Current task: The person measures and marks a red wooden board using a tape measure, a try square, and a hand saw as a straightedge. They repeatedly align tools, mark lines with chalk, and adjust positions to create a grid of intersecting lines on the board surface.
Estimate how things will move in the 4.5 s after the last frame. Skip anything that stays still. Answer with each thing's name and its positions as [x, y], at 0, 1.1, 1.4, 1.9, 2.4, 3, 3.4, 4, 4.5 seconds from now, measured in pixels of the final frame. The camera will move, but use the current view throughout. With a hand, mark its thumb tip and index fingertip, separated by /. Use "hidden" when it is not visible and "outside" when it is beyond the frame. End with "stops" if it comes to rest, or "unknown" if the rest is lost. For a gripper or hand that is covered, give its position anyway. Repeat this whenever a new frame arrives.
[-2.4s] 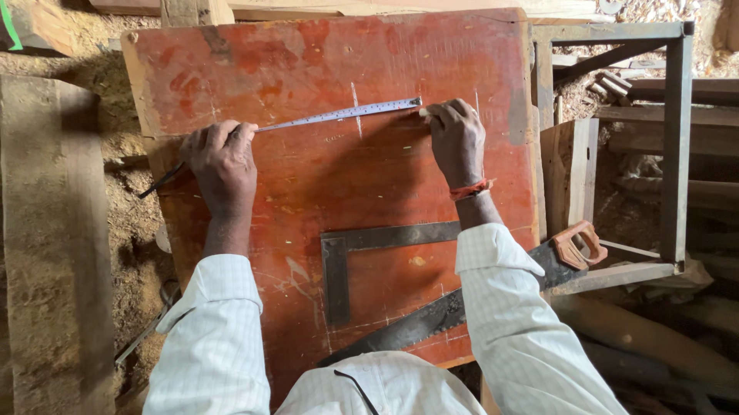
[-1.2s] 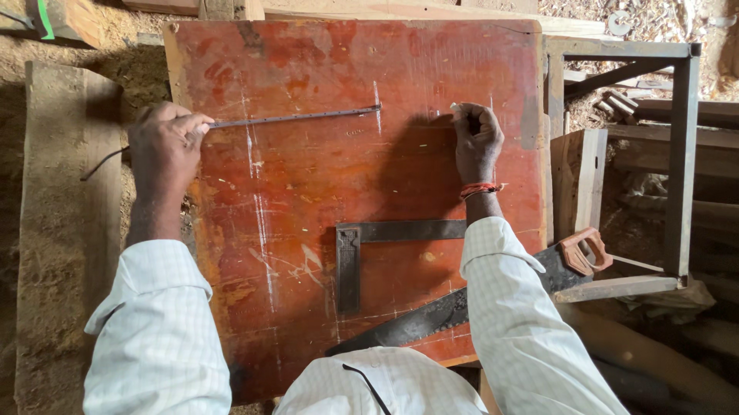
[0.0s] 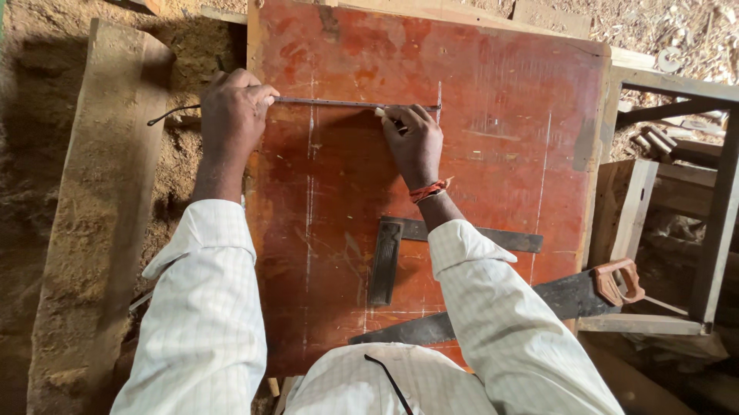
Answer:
white tape measure: [306, 101] [308, 101] [306, 100] [319, 189] [333, 287] stops
black metal try square: [413, 229] [413, 229] [413, 229] [413, 229] [426, 222] [360, 123] [349, 61] [358, 67] [360, 67]
white chalk piece: [380, 113] [379, 112] [386, 111] [543, 238] [507, 230] [463, 220] [448, 208] [379, 98] [375, 95]
left hand: [270, 99]/[275, 94] [271, 97]/[275, 93] [271, 94]/[275, 93] [310, 176]/[314, 168] [412, 290]/[384, 248] [341, 63]/[341, 38] [343, 0]/outside [350, 3]/outside [351, 14]/outside
right hand: [384, 117]/[388, 112] [384, 117]/[384, 114] [394, 116]/[398, 115] [530, 252]/[528, 235] [469, 251]/[476, 231] [438, 242]/[450, 219] [450, 221]/[457, 207] [383, 105]/[386, 95] [380, 102]/[382, 93]

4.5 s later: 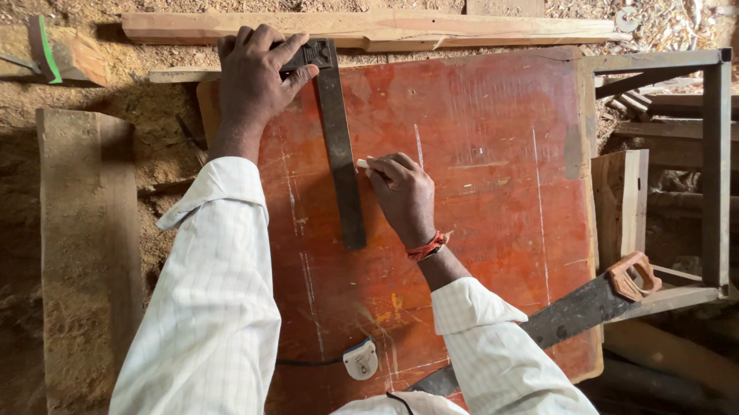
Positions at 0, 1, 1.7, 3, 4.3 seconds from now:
black metal try square: [334, 115] [338, 114] [441, 91] [437, 87] [437, 83]
white chalk piece: [363, 164] [447, 260] [551, 193] [511, 158] [514, 139]
left hand: [316, 77]/[300, 37] [321, 67]/[308, 36] [455, 44]/[450, 10] [450, 41]/[448, 12] [457, 40]/[446, 6]
right hand: [369, 169]/[370, 160] [456, 269]/[442, 246] [557, 204]/[557, 191] [517, 163]/[518, 156] [518, 141]/[522, 139]

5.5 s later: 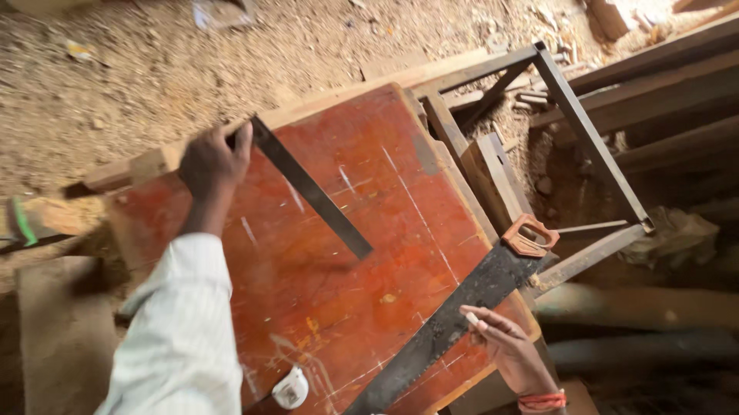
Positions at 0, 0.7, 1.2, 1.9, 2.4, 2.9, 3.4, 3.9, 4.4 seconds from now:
white tape measure: [290, 388] [290, 388] [290, 388] [290, 388] [290, 388] [290, 388] [293, 394] [305, 404] [305, 404]
black metal try square: [294, 171] [263, 389] [362, 378] [343, 360] [391, 297] [421, 263] [421, 272] stops
hand saw with wooden handle: [450, 319] [450, 319] [450, 319] [450, 319] [450, 319] [450, 319] [450, 319] [450, 319] [460, 298]
white chalk piece: [472, 318] hidden hidden [515, 325] [444, 347] [501, 343] [490, 315] hidden hidden
left hand: [248, 128]/[227, 139] outside/[201, 405] [330, 409]/[340, 393] [287, 404]/[303, 387] [349, 319]/[351, 330] [380, 281]/[363, 279] [310, 405]/[290, 390] [331, 398]/[296, 385] [397, 409]/[379, 386]
right hand: [480, 324]/[466, 312] [428, 389]/[424, 393] outside [520, 330]/[504, 327] [450, 336]/[435, 331] [505, 331]/[493, 327] [491, 316]/[481, 313] [449, 320]/[447, 311] [539, 240]/[541, 233]

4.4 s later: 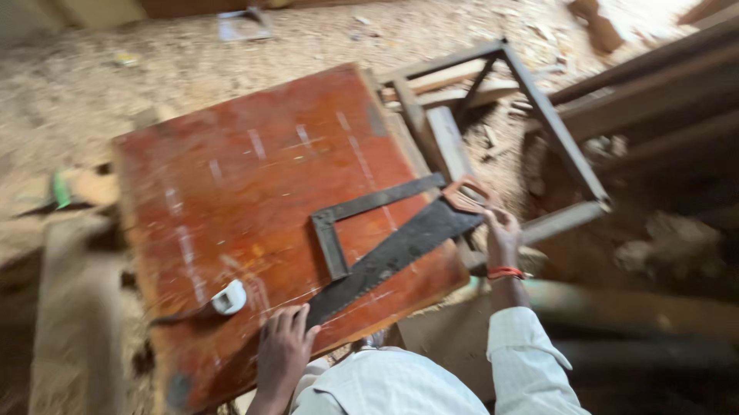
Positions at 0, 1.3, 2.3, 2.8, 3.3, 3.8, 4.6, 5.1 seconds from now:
white tape measure: [229, 297] [229, 297] [234, 299] [247, 325] [249, 301] [267, 186] [277, 192] [286, 187]
hand saw with wooden handle: [398, 248] [401, 265] [404, 257] stops
left hand: [318, 329]/[305, 306] [308, 338]/[303, 319] [253, 300]/[231, 274] [258, 323]/[253, 279] [259, 323]/[266, 327] [263, 173]/[271, 184] [271, 182]/[270, 195] [271, 179]/[267, 190]
right hand: [489, 209]/[494, 206] [493, 211]/[501, 200] [441, 215]/[438, 207] [273, 310]/[270, 316] [278, 258]/[285, 256] [326, 226]/[327, 225] [336, 226]/[333, 228] [336, 224]/[333, 226]

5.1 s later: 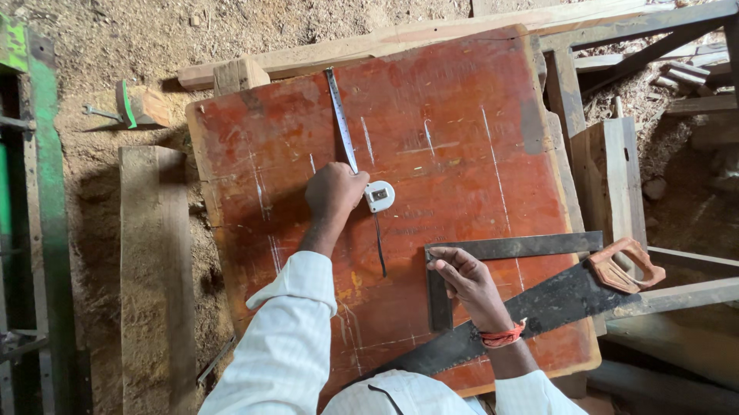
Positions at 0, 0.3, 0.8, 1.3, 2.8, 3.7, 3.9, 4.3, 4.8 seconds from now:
white tape measure: [379, 195] [380, 196] [380, 196] [355, 192] [322, 215] [319, 214] [320, 212] [352, 203] [441, 172]
white chalk piece: [432, 265] [432, 266] [429, 267] [432, 267] [319, 163] [304, 165] [362, 172] [491, 189] [512, 202]
left hand: [358, 174]/[350, 185] [357, 178]/[353, 188] [358, 178]/[355, 187] [340, 172]/[333, 180] [317, 195]/[310, 198] [315, 195]/[308, 197] [315, 192]/[310, 199] [351, 178]/[343, 188] [431, 154]/[425, 168]
right hand: [440, 262]/[432, 254] [439, 262]/[431, 255] [436, 264]/[429, 258] [437, 265]/[430, 257] [319, 164]/[325, 158] [305, 166]/[311, 163] [320, 156]/[322, 157] [497, 192]/[498, 188] [520, 212]/[522, 201]

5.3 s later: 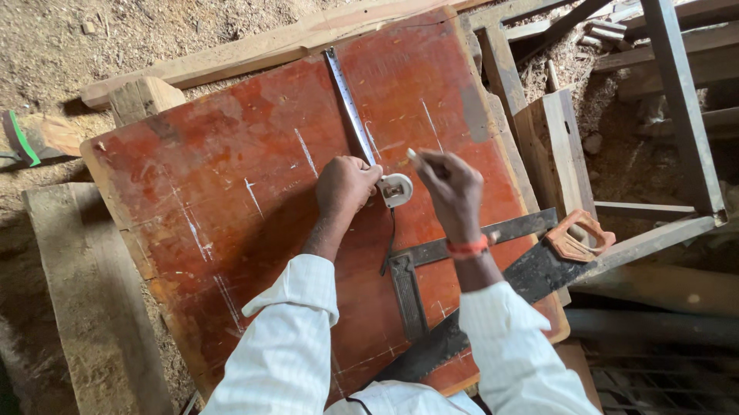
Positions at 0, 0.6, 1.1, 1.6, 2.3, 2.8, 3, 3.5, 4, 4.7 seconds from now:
white tape measure: [395, 189] [385, 187] [385, 187] [370, 237] [310, 351] outside outside outside hidden hidden
hand saw with wooden handle: [450, 334] [450, 334] [450, 334] [450, 334] [470, 340] [462, 377] [486, 378] outside [390, 242] [363, 163]
white chalk piece: [412, 154] [373, 136] [498, 156] [616, 175] hidden hidden hidden hidden hidden hidden
left hand: [378, 166]/[372, 181] [383, 167]/[371, 181] [381, 168]/[375, 181] [353, 212]/[337, 217] [313, 353]/[311, 336] [393, 346]/[382, 323] [411, 370]/[401, 350] [400, 393]/[389, 381] [313, 222]/[303, 207] [290, 211]/[273, 197]
right hand: [417, 163]/[421, 155] [380, 141]/[382, 137] [384, 130]/[392, 139] [593, 178]/[599, 168] [576, 214]/[603, 200] [544, 230]/[551, 218] [588, 241]/[583, 240] [670, 297]/[666, 291] [570, 115]/[574, 117] [536, 96]/[545, 96]

